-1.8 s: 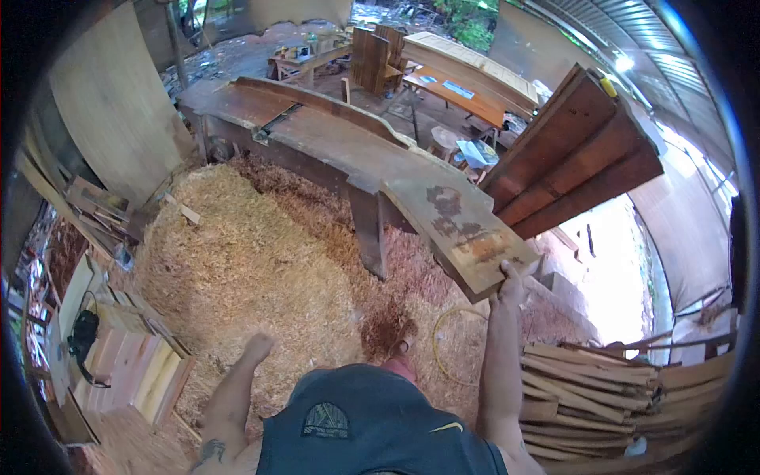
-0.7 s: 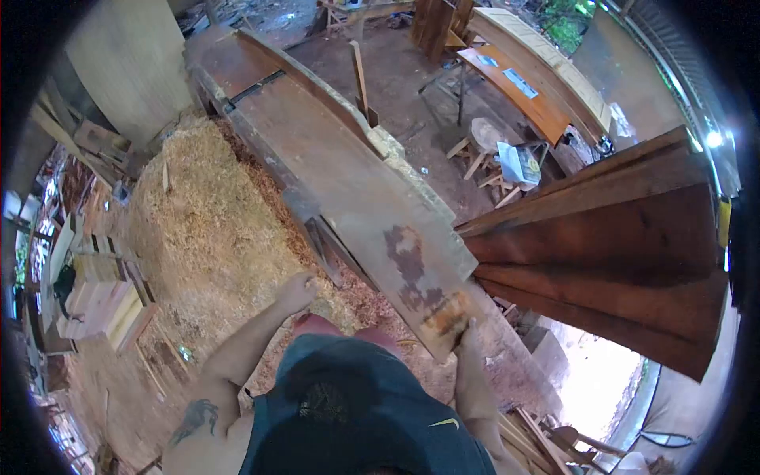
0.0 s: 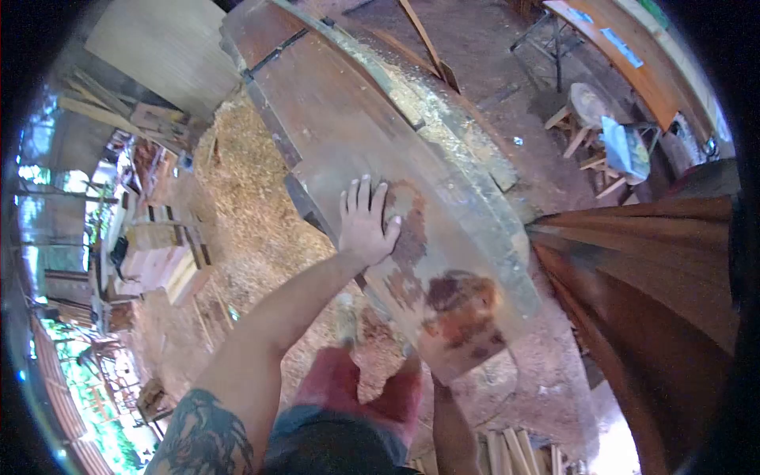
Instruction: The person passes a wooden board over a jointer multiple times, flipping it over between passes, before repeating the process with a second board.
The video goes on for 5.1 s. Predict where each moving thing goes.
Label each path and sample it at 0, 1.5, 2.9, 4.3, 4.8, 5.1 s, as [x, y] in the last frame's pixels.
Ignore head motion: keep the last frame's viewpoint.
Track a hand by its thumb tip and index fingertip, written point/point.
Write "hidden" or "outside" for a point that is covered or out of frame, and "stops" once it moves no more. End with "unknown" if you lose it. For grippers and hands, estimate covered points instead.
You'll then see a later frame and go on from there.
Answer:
stained wooden board: [404, 255] [412, 245] [415, 247] [415, 236] [404, 237] [380, 213]
left hand: [395, 219]/[381, 184] [395, 221]/[382, 186] [396, 222]/[384, 185] [297, 343]/[299, 343] [330, 277]/[335, 266] [345, 224]/[331, 211]
right hand: [445, 362]/[444, 365] [411, 315]/[411, 316] [407, 319]/[408, 319] [460, 367]/[459, 370] [459, 353]/[451, 364] [446, 323]/[439, 335]

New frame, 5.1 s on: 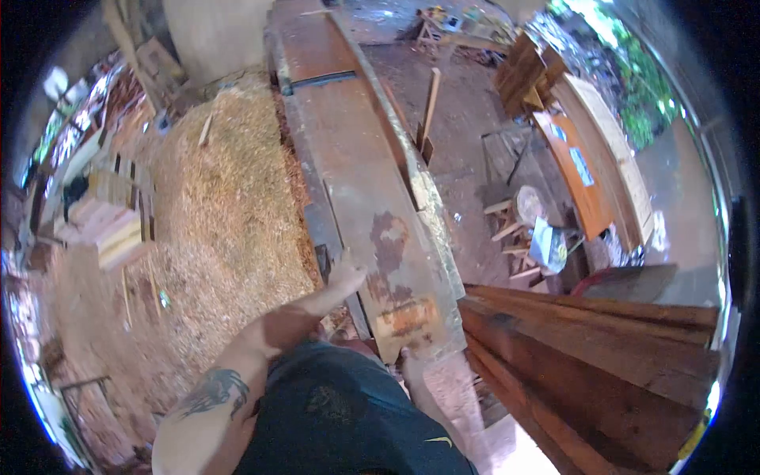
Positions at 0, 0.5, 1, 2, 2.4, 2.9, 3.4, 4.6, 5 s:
stained wooden board: [382, 264] [381, 227] [376, 187] [353, 128] [350, 118] [350, 120] [350, 115] [333, 89] [330, 84]
left hand: [365, 267]/[350, 252] [387, 211]/[379, 188] [383, 174]/[374, 153] [360, 116]/[352, 100] unknown
right hand: [404, 347]/[397, 355] [392, 309]/[386, 319] [394, 272]/[395, 284] [371, 202]/[369, 215] [365, 174]/[366, 187] [365, 194]/[369, 202] [356, 167]/[362, 146] [338, 125]/[348, 111] [334, 116]/[344, 103]

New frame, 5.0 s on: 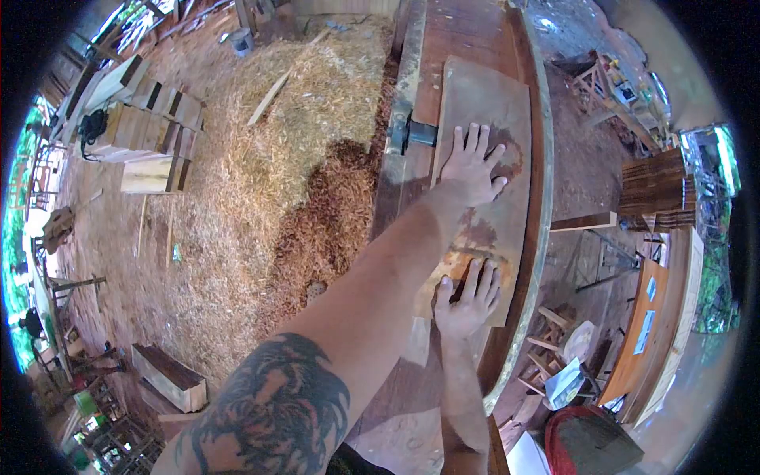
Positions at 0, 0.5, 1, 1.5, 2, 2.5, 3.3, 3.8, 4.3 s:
stained wooden board: [477, 192] [480, 161] [477, 139] [478, 111] [476, 90] [477, 76] [477, 63] [457, 41] [444, 38]
left hand: [504, 178]/[500, 144] [474, 142]/[474, 114] [378, 232]/[368, 229] [377, 232]/[367, 225] [378, 234]/[367, 227] [379, 232]/[368, 224] [379, 233]/[367, 225] stops
right hand: [449, 279]/[479, 260] [456, 246]/[483, 228] [462, 213]/[486, 198] [465, 177]/[489, 163] [468, 147]/[491, 136] [470, 126]/[492, 116] [471, 103]/[493, 96] [437, 63]/[464, 59] [455, 62]/[488, 76]

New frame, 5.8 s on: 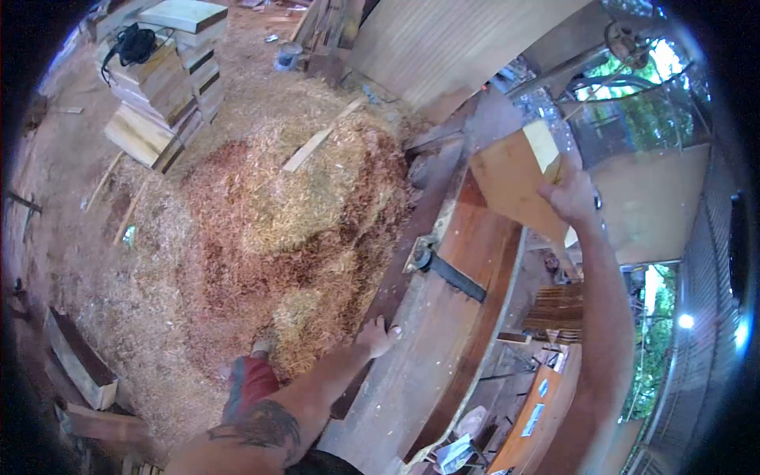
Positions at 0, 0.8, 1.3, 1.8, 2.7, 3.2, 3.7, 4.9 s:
stained wooden board: [522, 184] [535, 251] [382, 444] outside outside outside outside [402, 464]
left hand: [399, 327]/[381, 317] [333, 311]/[355, 324] [320, 374]/[323, 371] [394, 467]/[379, 444] outside/[403, 459] outside/[381, 474] [429, 474]/[416, 454] [340, 461]/[344, 466]
right hand: [542, 182]/[557, 155] [669, 281]/[665, 241] outside outside outside outside outside outside

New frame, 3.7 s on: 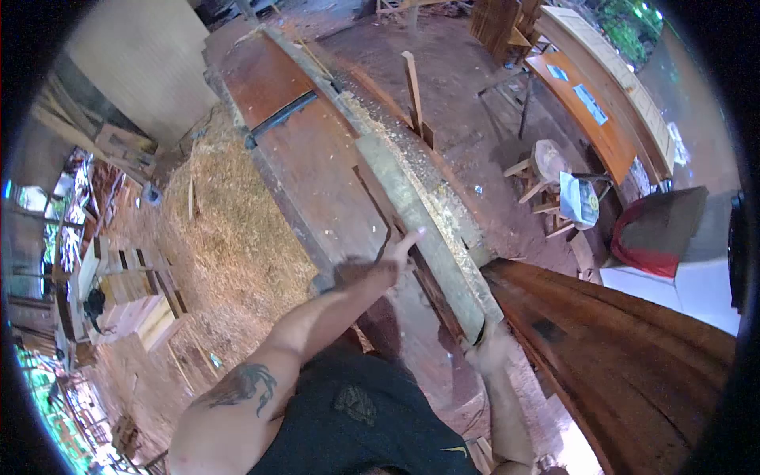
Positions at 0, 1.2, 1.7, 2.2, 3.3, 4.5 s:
stained wooden board: [418, 237] [336, 248] [289, 279] [295, 267] [282, 247] [301, 277]
left hand: [419, 230]/[404, 229] [323, 302]/[350, 305] [255, 318]/[275, 323] [262, 300]/[280, 295] [195, 280]/[250, 265] [235, 309]/[261, 296]
right hand: [460, 341]/[487, 308] [362, 308]/[382, 297] [358, 303]/[354, 288] [395, 263]/[369, 255] [401, 218]/[363, 214] [358, 287]/[338, 283]

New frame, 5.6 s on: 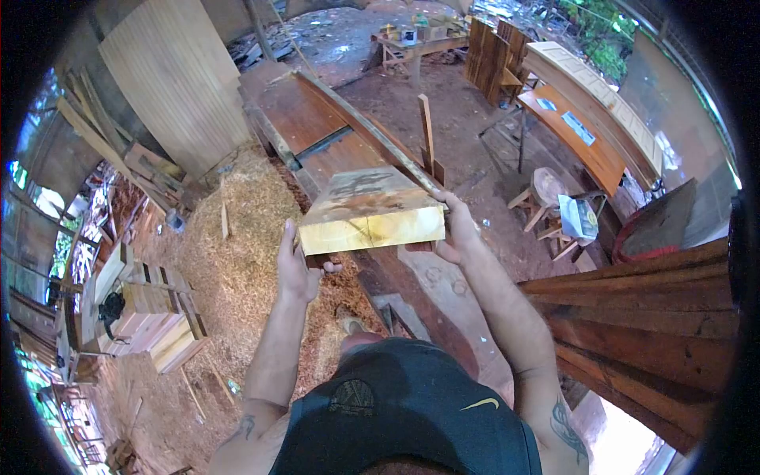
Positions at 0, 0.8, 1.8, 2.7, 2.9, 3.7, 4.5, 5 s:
stained wooden board: [370, 209] [386, 221] [477, 262] [450, 194] [450, 194] [406, 160] [374, 138] [362, 127]
left hand: [287, 223]/[326, 223] [364, 268]/[367, 271] [497, 260]/[475, 273] [437, 175]/[431, 190] [434, 174]/[428, 186] [400, 147]/[405, 160] [375, 124]/[372, 144] [363, 111]/[354, 132]
right hand: [434, 189]/[405, 198] [439, 267]/[442, 227] [530, 345]/[537, 313] [489, 260]/[499, 237] [489, 259]/[497, 236] [452, 219]/[461, 197] [420, 185]/[426, 164] [402, 168]/[410, 152]

